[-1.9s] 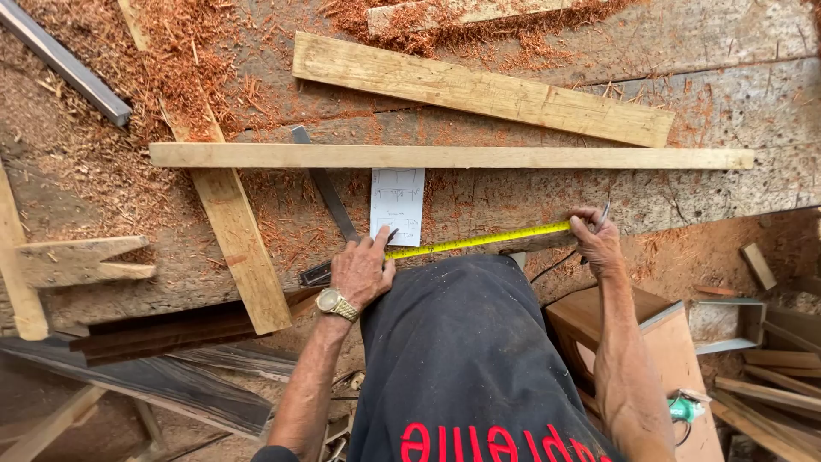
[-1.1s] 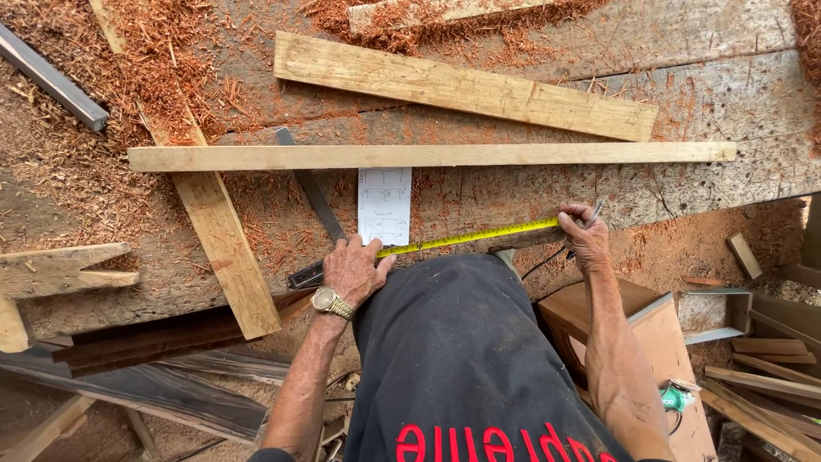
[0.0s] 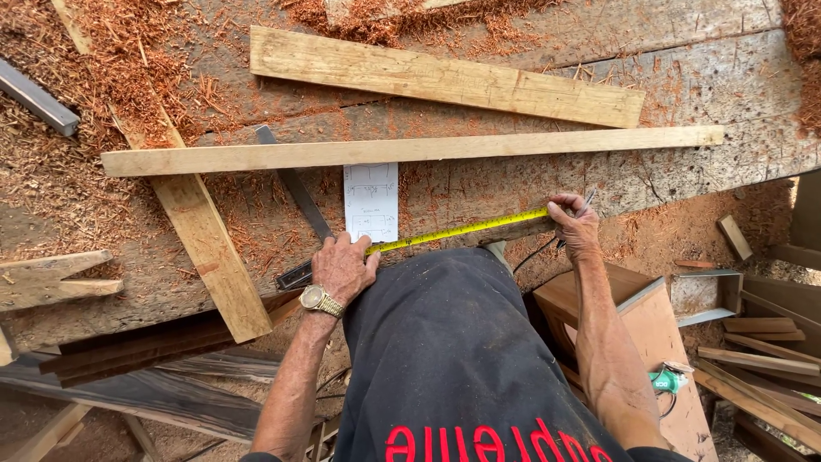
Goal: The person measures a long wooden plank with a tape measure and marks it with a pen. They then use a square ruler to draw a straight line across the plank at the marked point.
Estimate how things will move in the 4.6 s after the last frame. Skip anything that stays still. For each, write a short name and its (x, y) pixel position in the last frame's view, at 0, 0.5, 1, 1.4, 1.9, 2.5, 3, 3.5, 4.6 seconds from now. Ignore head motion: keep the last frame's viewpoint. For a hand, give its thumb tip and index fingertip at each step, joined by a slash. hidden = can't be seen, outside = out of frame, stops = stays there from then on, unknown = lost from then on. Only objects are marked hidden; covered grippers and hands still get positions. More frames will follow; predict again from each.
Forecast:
yellow tape measure with orange case: (452, 232) (450, 233) (452, 235) (456, 237) (457, 235) (460, 234) (460, 235) (463, 232) (507, 149)
black and silver pen: (584, 205) (585, 206) (584, 207) (585, 205) (585, 207) (585, 206) (586, 207) (592, 205) (719, 144)
left hand: (375, 254)/(363, 244) (375, 255)/(364, 245) (383, 255)/(343, 217) (388, 258)/(350, 237) (382, 262)/(366, 203) (388, 261)/(367, 199) (389, 261)/(366, 198) (394, 257)/(375, 221) (352, 149)/(337, 138)
right hand: (549, 204)/(555, 198) (550, 204)/(555, 199) (549, 205)/(555, 200) (549, 203)/(554, 198) (547, 205)/(554, 199) (547, 206)/(553, 200) (548, 205)/(555, 200) (551, 203)/(557, 198) (697, 158)/(689, 155)

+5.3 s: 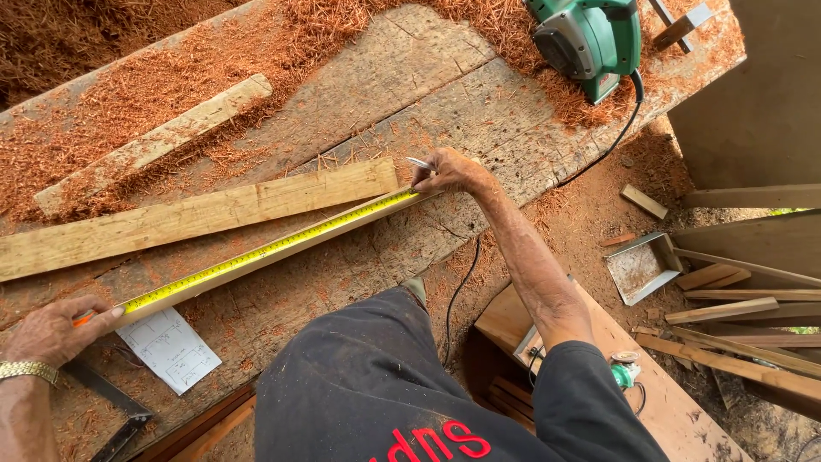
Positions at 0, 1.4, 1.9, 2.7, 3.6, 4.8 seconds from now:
yellow tape measure with orange case: (257, 254) (261, 254) (266, 259) (263, 253) (80, 328) (30, 354)
black and silver pen: (422, 164) (420, 163) (418, 168) (150, 276) (135, 288) (136, 290)
left hand: (121, 317)/(110, 315) (119, 319)/(105, 314) (120, 330)/(102, 332) (111, 319)/(101, 330) outside outside
right hand: (419, 191)/(417, 187) (415, 189)/(413, 183) (415, 192)/(412, 187) (142, 295)/(158, 279) (123, 303)/(141, 294) (127, 307)/(140, 298)

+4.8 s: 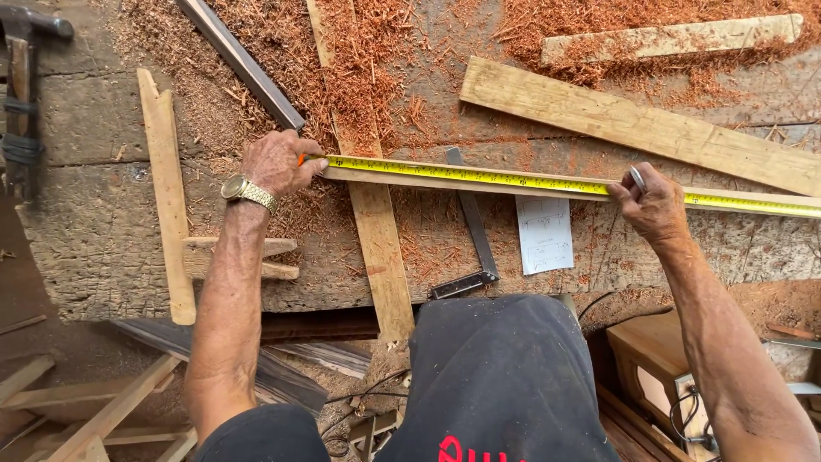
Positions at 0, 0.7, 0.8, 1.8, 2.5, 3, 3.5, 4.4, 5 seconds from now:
yellow tape measure with orange case: (545, 184) (568, 185) (569, 184) (568, 181) (550, 188) (555, 186) (581, 194) (563, 193) (560, 193)
black and silver pen: (638, 180) (636, 179) (636, 178) (441, 207) (514, 285) (467, 269) (439, 236) (439, 222) (439, 224)
left hand: (324, 167)/(320, 160) (327, 162)/(321, 152) (328, 162)/(320, 153) (327, 165)/(313, 153) (327, 177)/(312, 167) (332, 176)/(315, 164) (353, 176)/(338, 172) (353, 183)/(339, 175) (355, 183)/(340, 177)
right hand: (607, 187)/(626, 186) (607, 185)/(626, 187) (606, 185)/(626, 186) (448, 222)/(431, 213) (500, 262)/(498, 254) (448, 258)/(446, 249) (421, 224)/(423, 214) (421, 205)/(430, 200) (420, 206)/(430, 202)

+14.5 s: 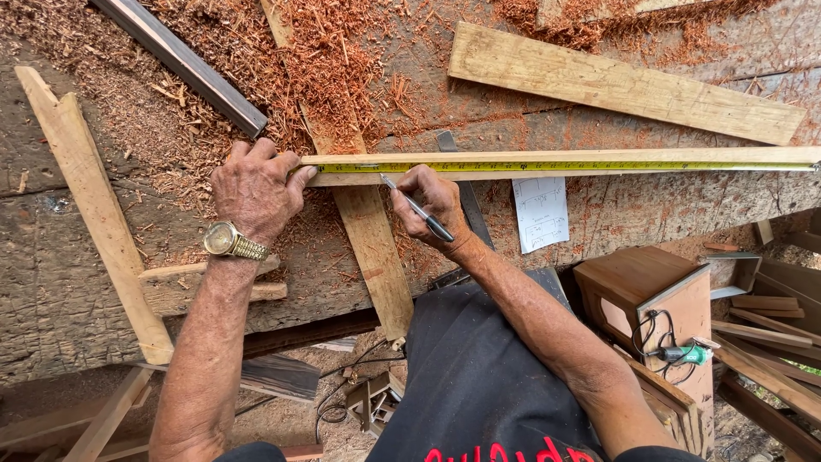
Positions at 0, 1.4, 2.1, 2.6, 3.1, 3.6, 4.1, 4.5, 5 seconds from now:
yellow tape measure with orange case: (545, 166) (544, 165) (543, 167) (542, 168) (542, 167) (542, 168) (544, 167) (547, 168) (570, 168)
black and silver pen: (418, 209) (418, 209) (417, 210) (421, 211) (417, 209) (419, 205) (422, 204) (415, 202) (675, 188)
right hand: (394, 193)/(406, 191) (395, 192)/(406, 189) (394, 192)/(406, 190) (395, 193)/(406, 190) (392, 193)/(404, 190) (395, 188)/(407, 188) (393, 186)/(407, 186) (392, 184)/(404, 184) (682, 187)/(668, 187)

